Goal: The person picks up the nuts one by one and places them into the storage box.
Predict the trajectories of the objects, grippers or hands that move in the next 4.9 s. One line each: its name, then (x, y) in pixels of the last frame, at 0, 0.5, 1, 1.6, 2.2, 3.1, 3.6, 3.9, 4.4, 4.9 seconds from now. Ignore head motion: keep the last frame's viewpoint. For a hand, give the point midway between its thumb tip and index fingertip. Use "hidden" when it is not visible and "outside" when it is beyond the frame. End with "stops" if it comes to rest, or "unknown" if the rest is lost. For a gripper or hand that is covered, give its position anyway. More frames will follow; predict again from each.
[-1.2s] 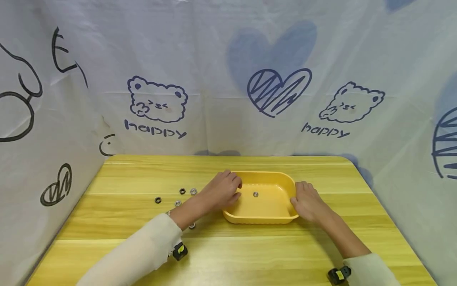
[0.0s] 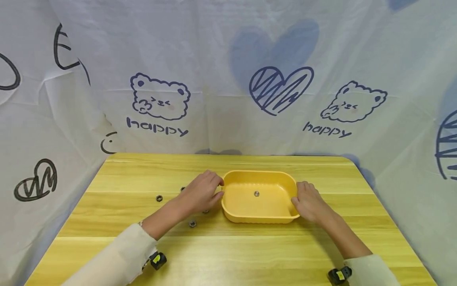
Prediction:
left hand: (222, 186) (215, 188) (211, 198) (210, 204) (209, 205) (203, 212) (203, 212) (203, 209) (206, 205) (207, 202)
right hand: (291, 188) (291, 188) (291, 187) (291, 187) (291, 185) (290, 198) stops

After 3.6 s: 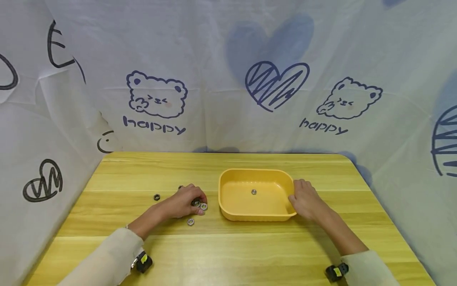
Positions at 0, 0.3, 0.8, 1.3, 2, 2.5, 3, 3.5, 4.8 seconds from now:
silver hex nut: (204, 207) (204, 204) (206, 200) (208, 196) (210, 189) (213, 183) (222, 181) (230, 183) (247, 187)
left hand: (206, 204) (206, 202) (208, 198) (209, 195) (210, 189) (213, 182) (221, 180) (229, 182) (246, 185)

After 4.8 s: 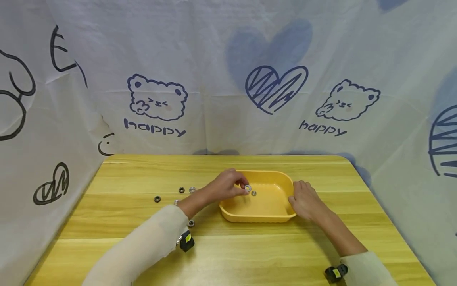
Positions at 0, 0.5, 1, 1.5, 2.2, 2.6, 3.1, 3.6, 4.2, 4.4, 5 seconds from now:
silver hex nut: (248, 188) (253, 191) (257, 194) (261, 198) (264, 204) stops
left hand: (246, 187) (251, 190) (254, 192) (258, 196) (260, 200) (263, 202) (264, 203) (261, 200) (255, 195) (253, 196) (247, 194)

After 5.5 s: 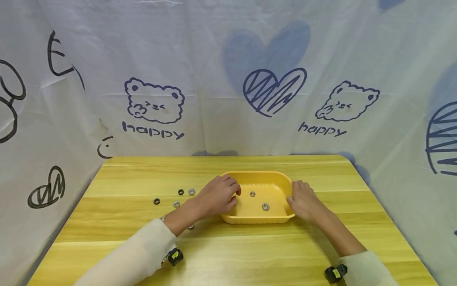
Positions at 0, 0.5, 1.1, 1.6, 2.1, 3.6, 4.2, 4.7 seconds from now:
left hand: (235, 193) (225, 193) (216, 193) (206, 200) (201, 208) (193, 223) stops

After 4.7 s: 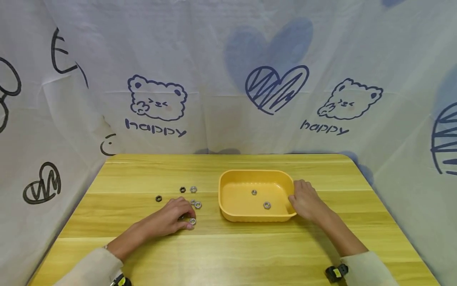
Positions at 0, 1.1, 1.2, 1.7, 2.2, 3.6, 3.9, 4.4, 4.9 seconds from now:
silver hex nut: (193, 222) (197, 211) (198, 209) (205, 198) (211, 193) (237, 190) (242, 191) (247, 195) (255, 199)
left hand: (195, 219) (199, 209) (200, 207) (206, 197) (212, 192) (236, 189) (240, 190) (246, 194) (252, 196)

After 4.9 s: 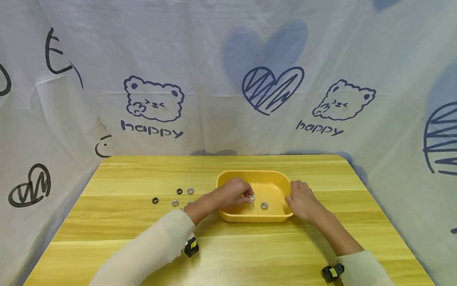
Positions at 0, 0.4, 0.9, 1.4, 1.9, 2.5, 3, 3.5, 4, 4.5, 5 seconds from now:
left hand: (250, 196) (252, 201) (253, 202) (254, 202) (254, 203) (249, 204) (249, 195) (245, 193) (239, 190) (233, 190) (227, 188)

